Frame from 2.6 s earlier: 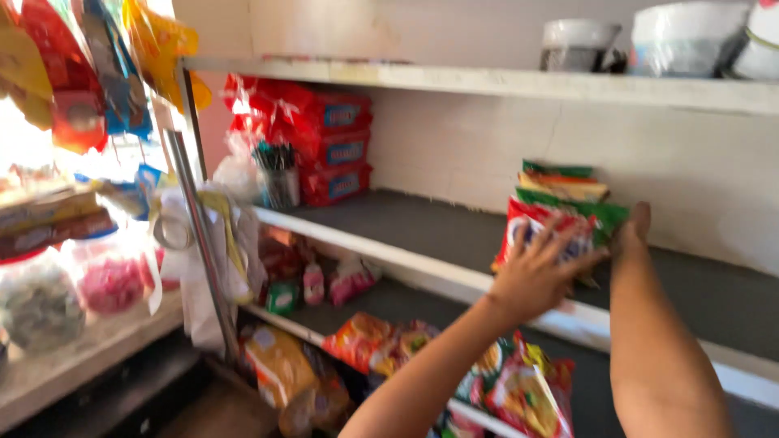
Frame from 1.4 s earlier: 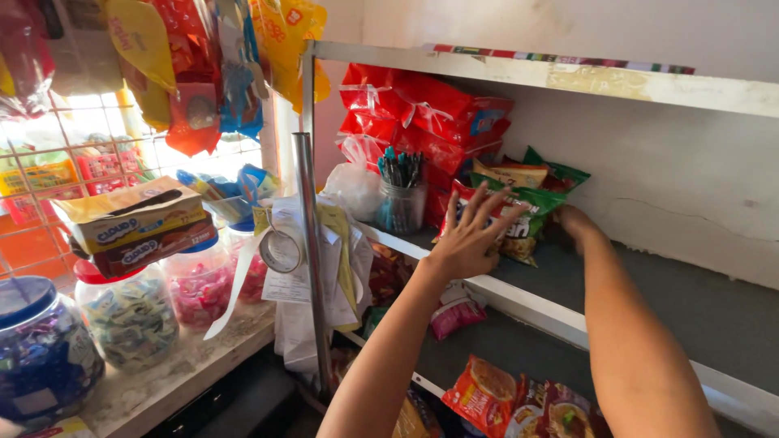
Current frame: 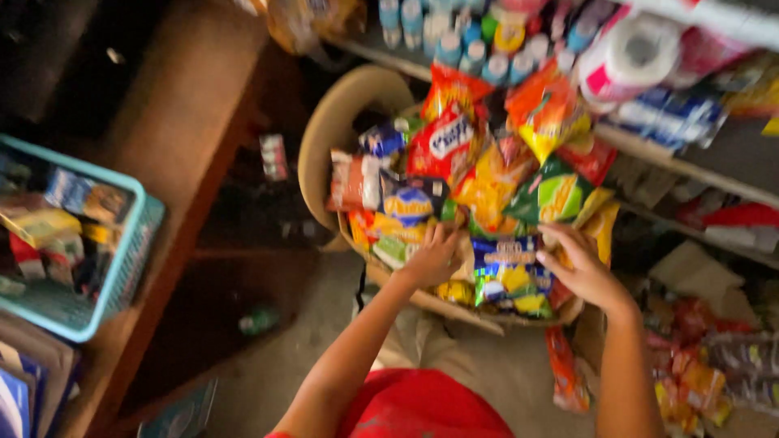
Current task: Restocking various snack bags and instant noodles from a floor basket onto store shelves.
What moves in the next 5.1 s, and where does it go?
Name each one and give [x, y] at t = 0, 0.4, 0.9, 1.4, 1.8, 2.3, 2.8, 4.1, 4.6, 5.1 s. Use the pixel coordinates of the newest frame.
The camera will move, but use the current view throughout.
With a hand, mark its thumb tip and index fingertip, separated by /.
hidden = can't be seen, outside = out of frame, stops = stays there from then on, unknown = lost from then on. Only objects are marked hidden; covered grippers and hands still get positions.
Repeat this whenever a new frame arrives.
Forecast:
blue fish crackers bag: [506, 270] [498, 259] [515, 206] hidden hidden outside outside outside outside hidden
left hand: [462, 258]/[464, 231] [488, 249]/[472, 229] [482, 168]/[463, 141] outside outside outside outside outside outside outside
right hand: [539, 256]/[541, 228] [505, 276]/[514, 239] [530, 211]/[565, 161] unknown

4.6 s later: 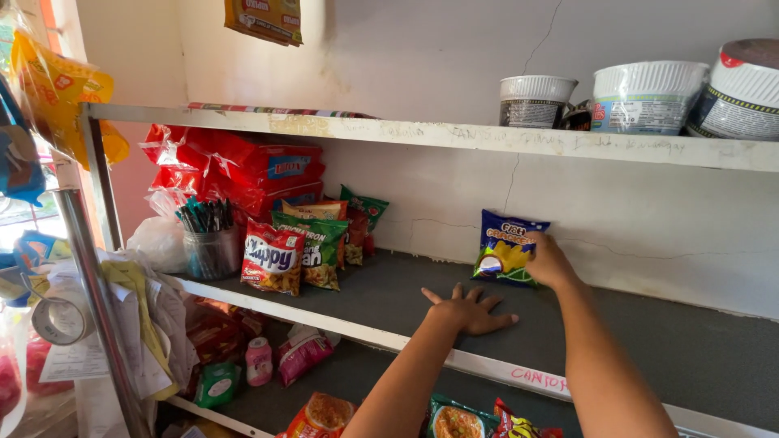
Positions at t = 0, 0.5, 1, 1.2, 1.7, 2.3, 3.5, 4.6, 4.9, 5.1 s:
blue fish crackers bag: [509, 248] [505, 243] [491, 190] stops
navy and yellow Piattos bag: hidden hidden hidden hidden outside outside [603, 255] [552, 227] [525, 236] [525, 236]
left hand: [516, 320]/[499, 297] [513, 312]/[498, 291] [503, 384]/[515, 354] outside outside outside [526, 305]/[489, 257] [497, 269]/[493, 261] [456, 435]/[465, 403] outside
right hand: [534, 256]/[530, 230] [524, 248]/[519, 229] [567, 361]/[547, 350] outside outside outside [575, 258]/[610, 245] [561, 248]/[573, 242] [532, 415]/[533, 404] outside

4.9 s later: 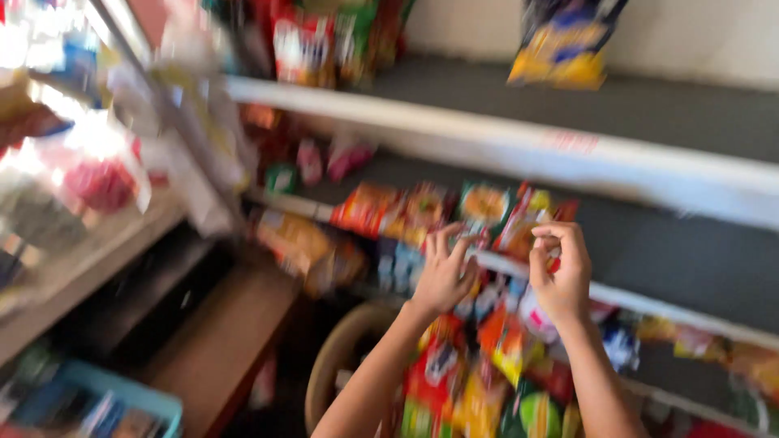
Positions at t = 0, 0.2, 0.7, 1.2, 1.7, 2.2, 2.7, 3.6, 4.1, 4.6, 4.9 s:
brown Mang Juan chicharron bag: [356, 373] [356, 373] [356, 373] [376, 382] [404, 354] [539, 236] [605, 51] [545, 91] [552, 69] stops
left hand: [473, 262]/[481, 237] [400, 375]/[403, 348] [375, 437]/[364, 408] [366, 418]/[340, 394] [397, 367]/[389, 351] [484, 264]/[470, 234] [522, 157]/[508, 144] [527, 158]/[516, 123] [523, 146]/[514, 126] [468, 286]/[474, 247] [432, 427]/[430, 380]
right hand: [539, 242]/[541, 234] [477, 327]/[473, 322] [401, 415]/[389, 400] [400, 406]/[393, 403] [454, 356]/[446, 337] [532, 270]/[571, 222] [588, 75]/[664, 43] [579, 112]/[594, 77] [609, 84]/[594, 60] [619, 215]/[600, 209] [477, 343]/[471, 334]

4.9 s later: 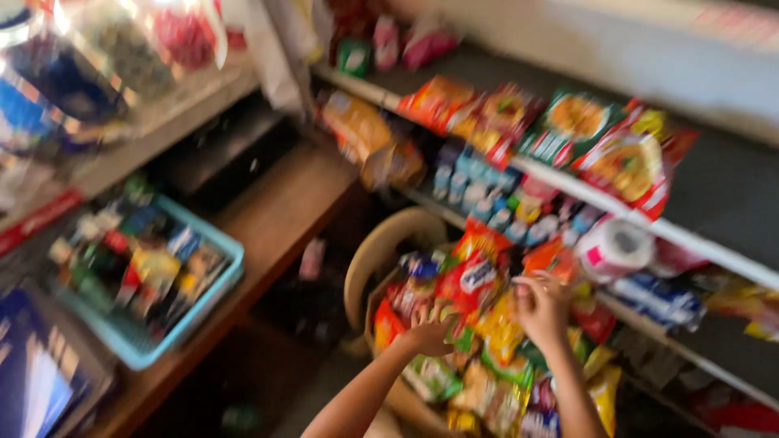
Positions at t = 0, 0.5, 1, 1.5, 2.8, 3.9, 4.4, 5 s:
light green instant noodle pack: [431, 377] [431, 377] [431, 377] [445, 349] [470, 292] [465, 122] [452, 103] [452, 103]
left hand: [456, 351]/[463, 311] [451, 376]/[444, 331] [452, 369]/[448, 323] [442, 372]/[438, 329] [458, 256]/[465, 255] [451, 121]/[458, 104] [451, 186]/[456, 158] [412, 364]/[425, 334]
right hand: [520, 288]/[516, 278] [477, 354]/[474, 320] [477, 347]/[476, 312] [475, 350]/[468, 319] [494, 302]/[504, 277] [487, 147]/[506, 120] [466, 190]/[475, 153] [451, 348]/[447, 330]

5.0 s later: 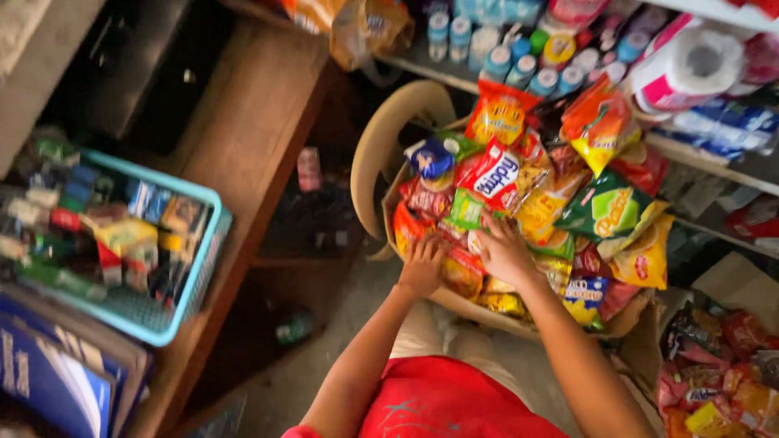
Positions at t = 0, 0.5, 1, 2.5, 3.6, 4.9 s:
red Chippy bag: [499, 178] [473, 209] [462, 209] outside hidden hidden
left hand: [442, 272]/[451, 240] [432, 265]/[440, 236] [439, 263]/[447, 241] outside [591, 64]/outside [431, 237]/[418, 209]
right hand: [483, 248]/[475, 230] [488, 273]/[479, 237] [470, 223]/[485, 191] outside outside [436, 197]/[427, 184]

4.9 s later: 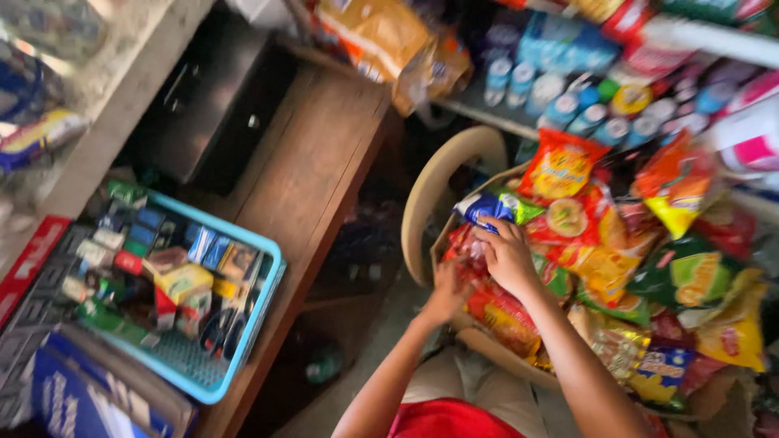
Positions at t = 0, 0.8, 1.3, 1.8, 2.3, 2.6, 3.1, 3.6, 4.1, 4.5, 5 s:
blue fish crackers bag: [497, 211] hidden outside outside outside outside outside hidden hidden hidden hidden

